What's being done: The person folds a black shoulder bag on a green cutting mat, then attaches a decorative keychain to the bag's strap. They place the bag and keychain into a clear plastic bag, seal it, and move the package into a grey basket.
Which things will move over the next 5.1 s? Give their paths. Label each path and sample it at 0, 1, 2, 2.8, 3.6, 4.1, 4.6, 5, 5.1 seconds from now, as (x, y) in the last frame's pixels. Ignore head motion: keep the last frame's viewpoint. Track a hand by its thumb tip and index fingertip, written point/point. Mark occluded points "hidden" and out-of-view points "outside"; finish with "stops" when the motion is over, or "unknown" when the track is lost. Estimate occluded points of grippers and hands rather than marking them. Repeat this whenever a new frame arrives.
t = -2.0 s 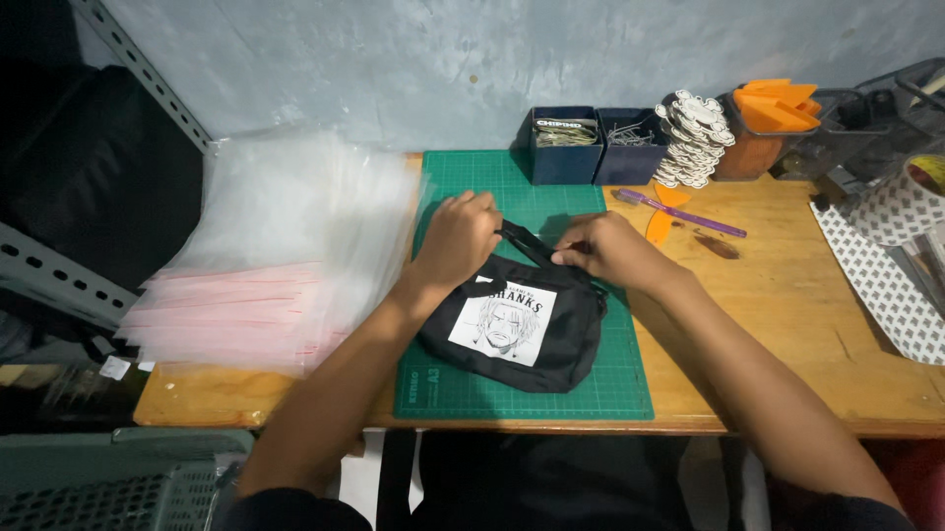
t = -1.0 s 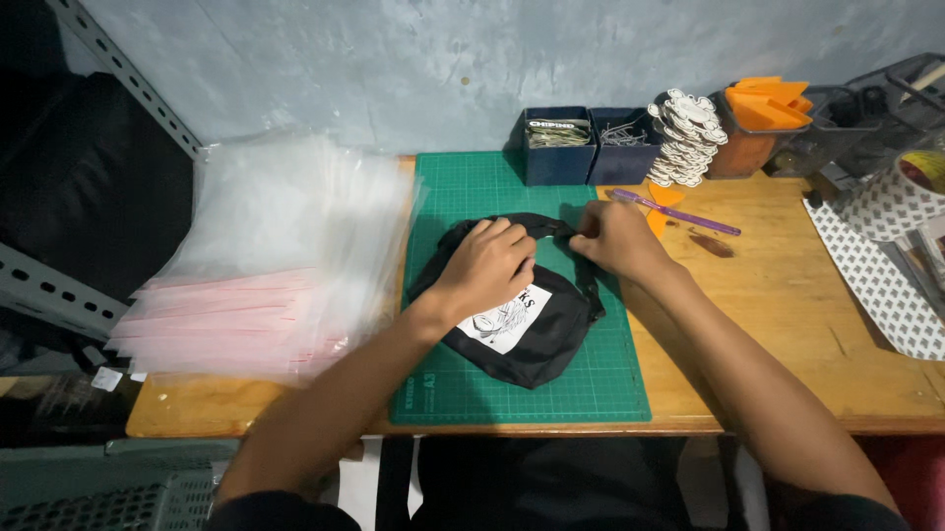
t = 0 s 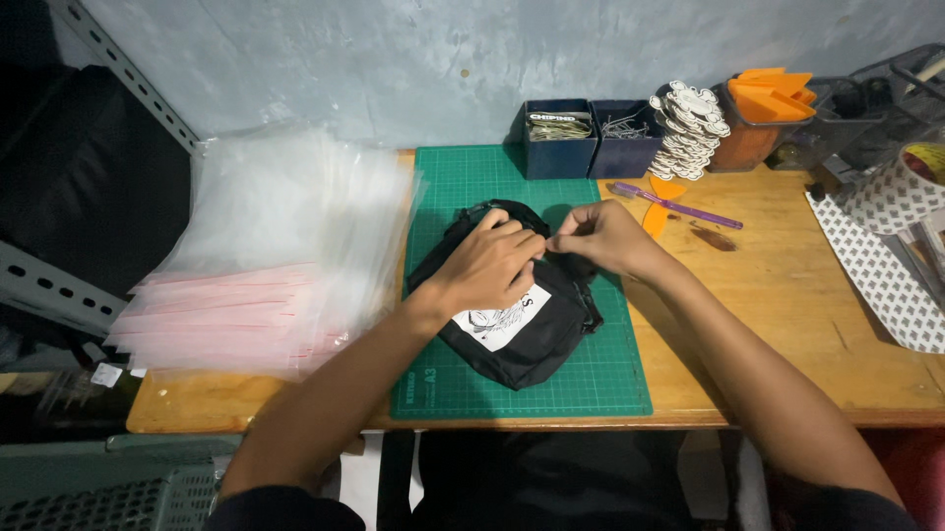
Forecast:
black shoulder bag with white print: (502, 302) (508, 282) (525, 264) (530, 267) (532, 267) (528, 264) stops
left hand: (529, 265)/(532, 261) (504, 229)/(489, 218) (482, 187)/(481, 203) (492, 212)/(487, 206) (535, 237)/(526, 214) (459, 205)/(473, 188) (583, 281)/(569, 204) (607, 247)/(586, 216) (609, 253)/(582, 223)
right hand: (549, 247)/(554, 246) (549, 282)/(554, 287) (554, 224)/(555, 217) (558, 217)/(553, 208) (564, 209)/(569, 194) (570, 222)/(572, 212) (698, 130)/(669, 130) (618, 125)/(610, 122) (627, 123)/(609, 123)

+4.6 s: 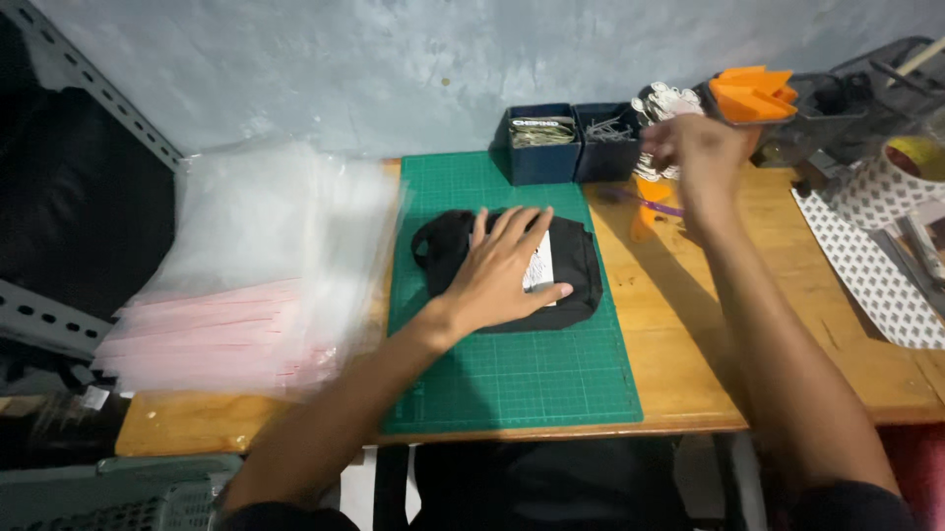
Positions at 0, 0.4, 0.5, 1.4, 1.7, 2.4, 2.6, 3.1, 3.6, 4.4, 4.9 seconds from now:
thin grey loop fastener: hidden hidden hidden (622, 142) (604, 208) (589, 234) (591, 242) (580, 240) (579, 237) (579, 233) (572, 251)
left hand: (568, 288)/(551, 211) (592, 252)/(570, 222) (594, 259)/(566, 229) (584, 283)/(587, 243) (572, 286)/(575, 242) (567, 276)/(565, 233) (567, 276)/(568, 236) (568, 276)/(578, 234) (579, 252)/(578, 231) (571, 283)/(563, 248) (566, 286)/(560, 252)
right hand: (677, 133)/(648, 134) (601, 128)/(594, 125) (610, 126)/(592, 126) (627, 151)/(610, 123) (601, 206)/(599, 196) (592, 222)/(581, 201) (596, 224)/(578, 214) (578, 253)/(574, 238) (575, 242)/(575, 238) (605, 240)/(594, 221) (577, 270)/(574, 256)

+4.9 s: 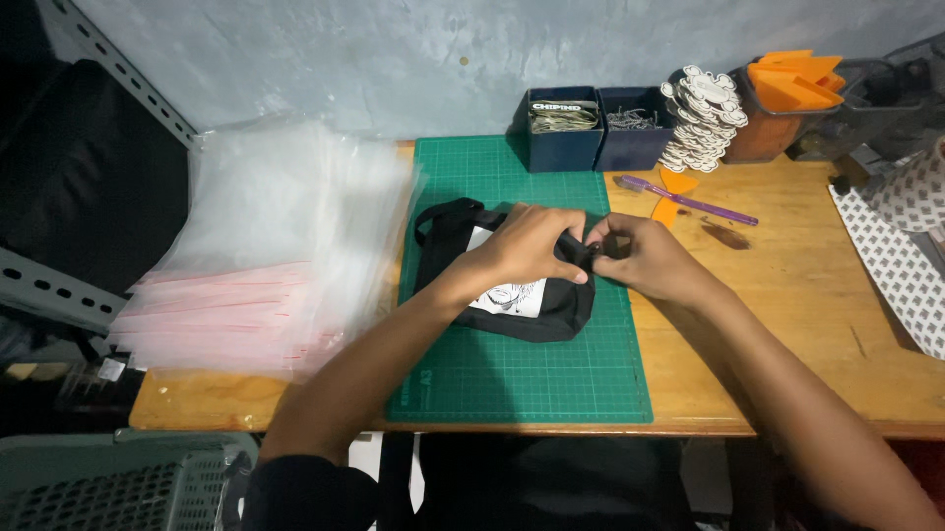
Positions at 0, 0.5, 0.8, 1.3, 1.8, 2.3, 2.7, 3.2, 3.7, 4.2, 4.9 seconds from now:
thin grey loop fastener: (589, 243) hidden hidden hidden hidden hidden hidden hidden (583, 236) (599, 226) (602, 226)
left hand: (581, 281)/(576, 244) (582, 281)/(586, 240) (583, 285)/(591, 248) (584, 288)/(590, 245) (586, 293)/(589, 240) (584, 292)/(586, 239) (584, 288)/(583, 235) (587, 282)/(582, 233) (590, 249)/(575, 234) (586, 241)/(583, 236) (581, 244)/(579, 243)
right hand: (593, 264)/(590, 249) (591, 261)/(577, 245) (592, 257)/(599, 247) (598, 266)/(583, 257) (604, 272)/(585, 249) (600, 275)/(588, 257) (594, 264)/(590, 253) (593, 260)/(596, 254) (594, 243)/(592, 236) (636, 230)/(618, 210) (624, 239)/(625, 232)

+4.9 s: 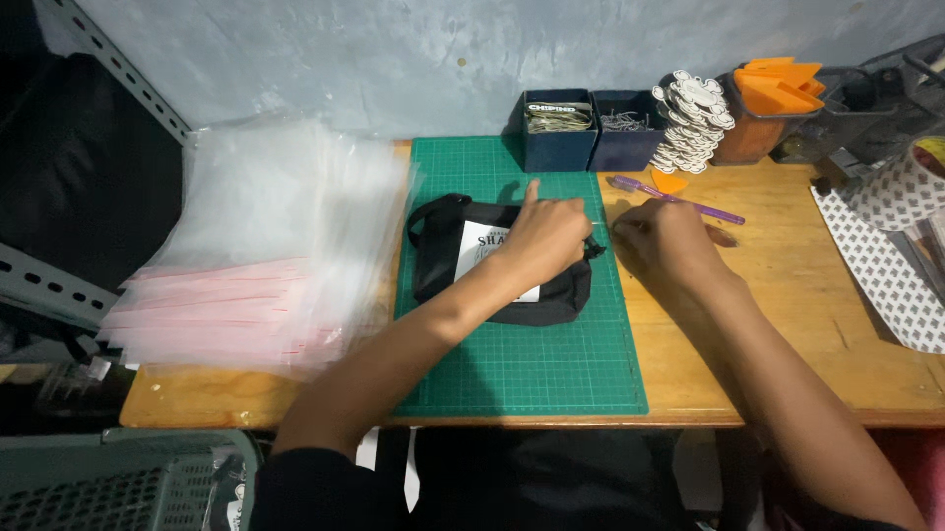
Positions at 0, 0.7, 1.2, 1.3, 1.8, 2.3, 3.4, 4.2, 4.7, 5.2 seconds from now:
left hand: (576, 242)/(574, 240) (583, 234)/(579, 229) (583, 234)/(578, 228) (583, 233)/(578, 228) (580, 232)/(579, 230) (581, 226)/(582, 220) (596, 221)/(596, 221) (595, 224)/(595, 223) (596, 228)/(597, 226) (605, 217)/(607, 216)
right hand: (617, 237)/(619, 230) (599, 240)/(596, 235) (587, 245)/(594, 242) (586, 245)/(595, 243) (589, 239)/(592, 237) (587, 237)/(589, 234) (597, 206)/(599, 207) stops

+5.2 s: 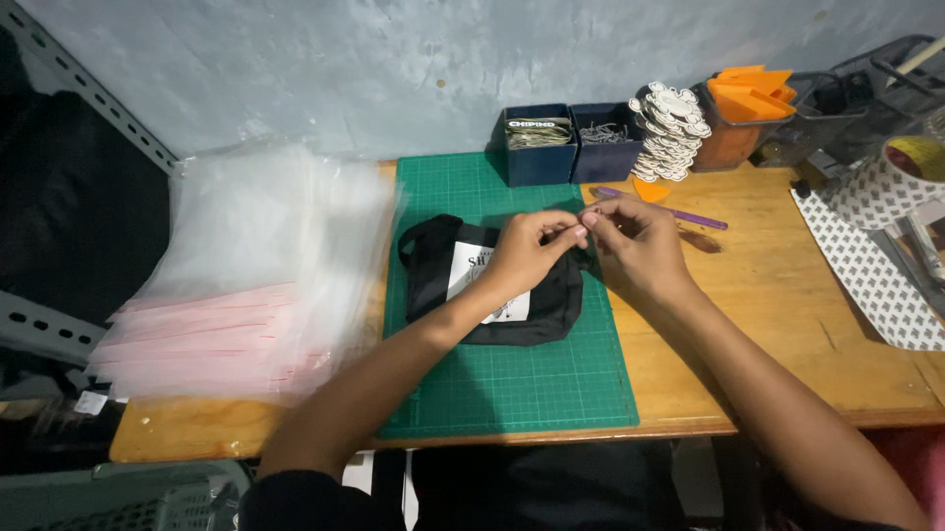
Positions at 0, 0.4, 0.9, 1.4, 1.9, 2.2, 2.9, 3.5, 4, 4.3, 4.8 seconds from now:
brown and white bear-shaped keychain tag: (672, 109) (672, 109) (672, 109) (672, 109) (672, 109) (653, 104) (635, 156) (611, 219) (606, 224) stops
left hand: (587, 230)/(589, 228) (582, 238)/(583, 243) (587, 242)/(589, 239) (585, 227)/(591, 230) (581, 221)/(589, 219) (576, 217)/(578, 215) (575, 216)/(577, 210) (578, 224)/(581, 210) stops
right hand: (582, 217)/(584, 216) (580, 225)/(578, 215) (585, 218)/(584, 209) (587, 211)/(587, 202) (618, 175)/(616, 174) (653, 123)/(661, 88) (655, 146)/(657, 152) (609, 207)/(608, 202) (601, 212)/(603, 208) stops

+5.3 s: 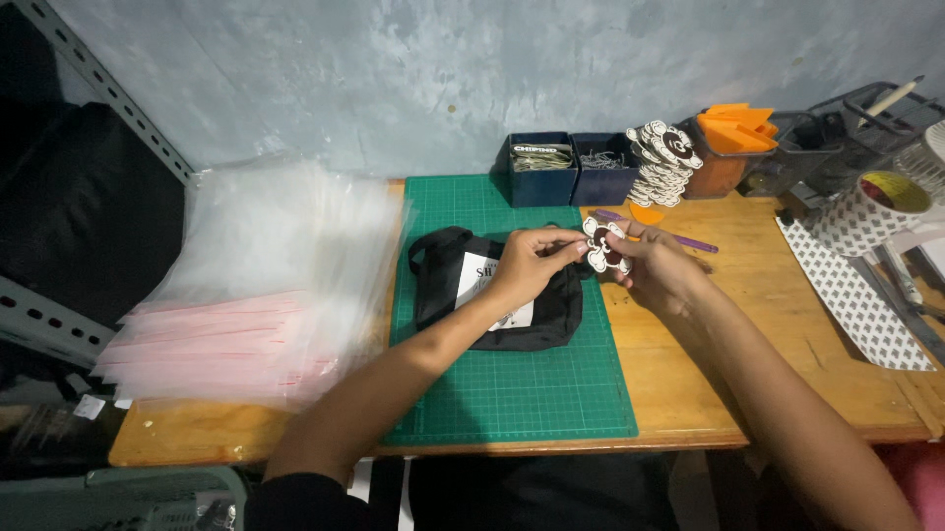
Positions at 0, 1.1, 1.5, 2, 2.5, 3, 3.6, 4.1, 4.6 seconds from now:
brown and white bear-shaped keychain tag: (607, 245) (591, 246) (592, 272) (587, 270) (591, 284) (585, 279) (579, 296) (585, 303) (587, 295)
left hand: (587, 246)/(589, 233) (580, 249)/(582, 235) (584, 254)/(587, 240) (592, 252)/(592, 236) (588, 252)/(589, 240) (580, 250)/(572, 262) (589, 263)/(582, 249) (589, 264)/(593, 262) (579, 267)/(578, 259)
right hand: (604, 235)/(601, 235) (585, 248)/(586, 238) (587, 247)/(590, 241) (592, 236)/(593, 234) (585, 235)/(589, 232) (586, 241)/(587, 237) (587, 238)/(588, 234) (587, 240)/(587, 237) (579, 261)/(580, 243)

